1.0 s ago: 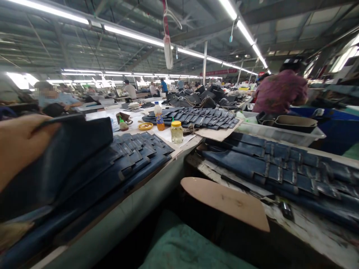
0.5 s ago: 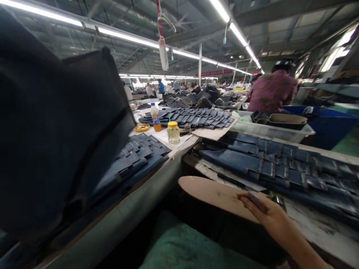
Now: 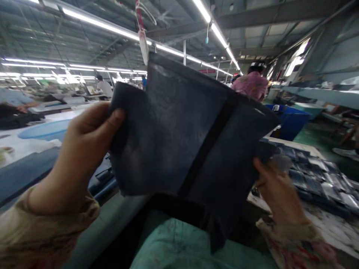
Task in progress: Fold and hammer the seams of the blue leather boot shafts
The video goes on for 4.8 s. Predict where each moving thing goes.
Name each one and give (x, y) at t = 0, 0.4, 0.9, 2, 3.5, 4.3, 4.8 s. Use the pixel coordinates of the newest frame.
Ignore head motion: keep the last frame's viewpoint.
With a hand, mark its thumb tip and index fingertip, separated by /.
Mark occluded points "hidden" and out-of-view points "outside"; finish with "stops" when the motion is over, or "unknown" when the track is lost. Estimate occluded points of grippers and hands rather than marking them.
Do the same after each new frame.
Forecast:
blue leather boot shaft: (194, 142) (184, 142) (206, 188) (208, 203) (197, 191) (194, 188) (197, 189)
small pale plastic scraper: (280, 163) (249, 134) (242, 170) (243, 193) (262, 206) (232, 189) (213, 186)
left hand: (121, 114)/(126, 113) (135, 147)/(135, 141) (168, 182)/(170, 176) (195, 183)/(197, 173) (238, 201)/(240, 195) (226, 197)/(229, 191) (206, 191)/(211, 186)
right hand: (254, 158)/(251, 155) (230, 135)/(235, 140) (236, 172)/(244, 177) (238, 193)/(236, 195) (254, 204)/(254, 192) (237, 195)/(231, 187) (218, 193)/(212, 184)

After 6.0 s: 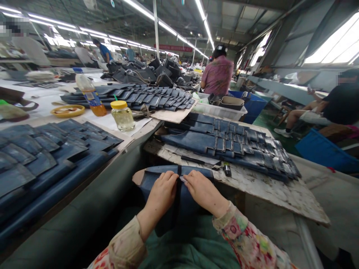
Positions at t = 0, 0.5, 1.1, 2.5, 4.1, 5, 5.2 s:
blue leather boot shaft: (177, 194) (177, 189) (177, 191) (166, 193) (189, 184) (180, 195) (179, 194)
small mallet with black grip: (210, 165) (210, 165) (210, 165) (210, 165) (211, 164) (175, 183) (162, 189)
small pale plastic scraper: (183, 179) (181, 178) (180, 174) (144, 175) (192, 182) (197, 192) (196, 192)
left hand: (174, 182)/(179, 180) (173, 188)/(180, 180) (173, 186)/(177, 179) (140, 183)/(143, 176) (201, 160)/(200, 160) unknown
right hand: (186, 183)/(183, 181) (186, 181)/(181, 179) (185, 179)/(179, 174) (146, 177)/(144, 179) (197, 192)/(190, 183) (206, 201)/(196, 188) (207, 202)/(197, 189)

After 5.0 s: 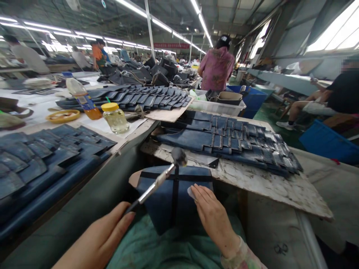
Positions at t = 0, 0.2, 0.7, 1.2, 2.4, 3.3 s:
blue leather boot shaft: (174, 196) (173, 195) (174, 192) (173, 193) (174, 185) (184, 188)
small mallet with black grip: (170, 183) (156, 191) (145, 185) (155, 200) (192, 188) (217, 165)
right hand: (201, 201)/(190, 188) (201, 202)/(191, 189) (202, 203)/(192, 188) (203, 203)/(192, 188) (208, 208)/(195, 191) (210, 206)/(197, 189)

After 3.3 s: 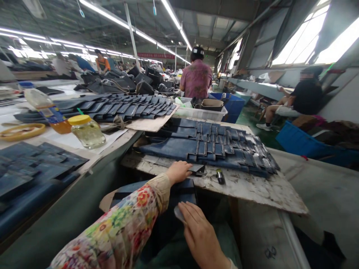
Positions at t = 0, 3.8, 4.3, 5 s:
blue leather boot shaft: hidden (61, 201) (91, 179) (60, 172)
small mallet with black grip: (203, 173) (198, 180) stops
small pale plastic scraper: (179, 213) (221, 167) (171, 169) (188, 156)
left hand: (192, 173)/(192, 168) outside unknown
right hand: (193, 223)/(179, 205) (187, 180)/(188, 177) (158, 177)/(164, 168) (166, 171)/(179, 173)

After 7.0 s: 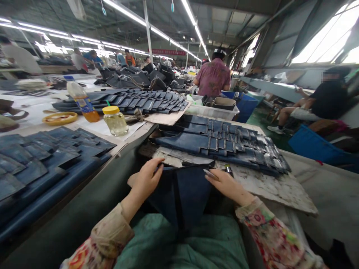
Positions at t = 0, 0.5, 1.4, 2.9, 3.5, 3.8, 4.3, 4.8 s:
blue leather boot shaft: (179, 194) (169, 187) (168, 187) (172, 193) (171, 193) (171, 190) (172, 190) (170, 194)
small pale plastic scraper: (210, 174) (216, 200) (220, 180) (178, 183) (177, 181) (176, 179) (176, 177) (181, 179)
left hand: (162, 166)/(165, 159) (192, 184)/(202, 176) (208, 190)/(210, 181) (169, 198)/(172, 183) (169, 185)/(173, 182) (168, 189)/(174, 181) (170, 189)/(174, 182) (164, 188)/(169, 180)
right hand: (207, 177)/(208, 181) (212, 201)/(207, 191) (222, 190)/(220, 176) (182, 190)/(177, 182) (181, 184)/(175, 182) (180, 184)/(174, 179) (184, 184)/(175, 175) (188, 183)/(180, 178)

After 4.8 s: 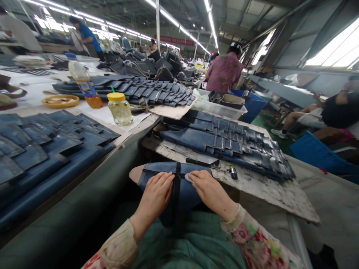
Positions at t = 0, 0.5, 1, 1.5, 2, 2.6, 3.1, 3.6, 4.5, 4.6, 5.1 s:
blue leather boot shaft: (176, 191) (174, 191) (169, 189) (171, 192) (180, 190) (194, 182) (183, 190) (181, 191) (180, 187) (180, 186) (180, 190)
small mallet with black grip: (215, 167) (215, 167) (215, 167) (215, 167) (215, 167) (217, 167) (215, 156) (162, 181) (190, 179) (195, 188) (155, 185)
small pale plastic scraper: (188, 177) (169, 175) (148, 172) (158, 175) (188, 180) (194, 182) (195, 186) (197, 189) (198, 190) stops
left hand: (170, 185)/(175, 177) (161, 185)/(166, 176) (142, 182)/(146, 174) (146, 182)/(148, 173) (154, 169)/(154, 169) (205, 166)/(203, 162) (201, 164)/(195, 162) (145, 204)/(145, 205) (173, 198)/(173, 196) (180, 199)/(178, 200) (137, 211)/(140, 208)
right hand: (196, 182)/(187, 176) (172, 180)/(166, 176) (152, 178)/(146, 173) (164, 181)/(157, 174) (194, 188)/(185, 179) (197, 193)/(190, 183) (201, 196)/(193, 184) (203, 199)/(196, 187) (205, 202)/(197, 189) stops

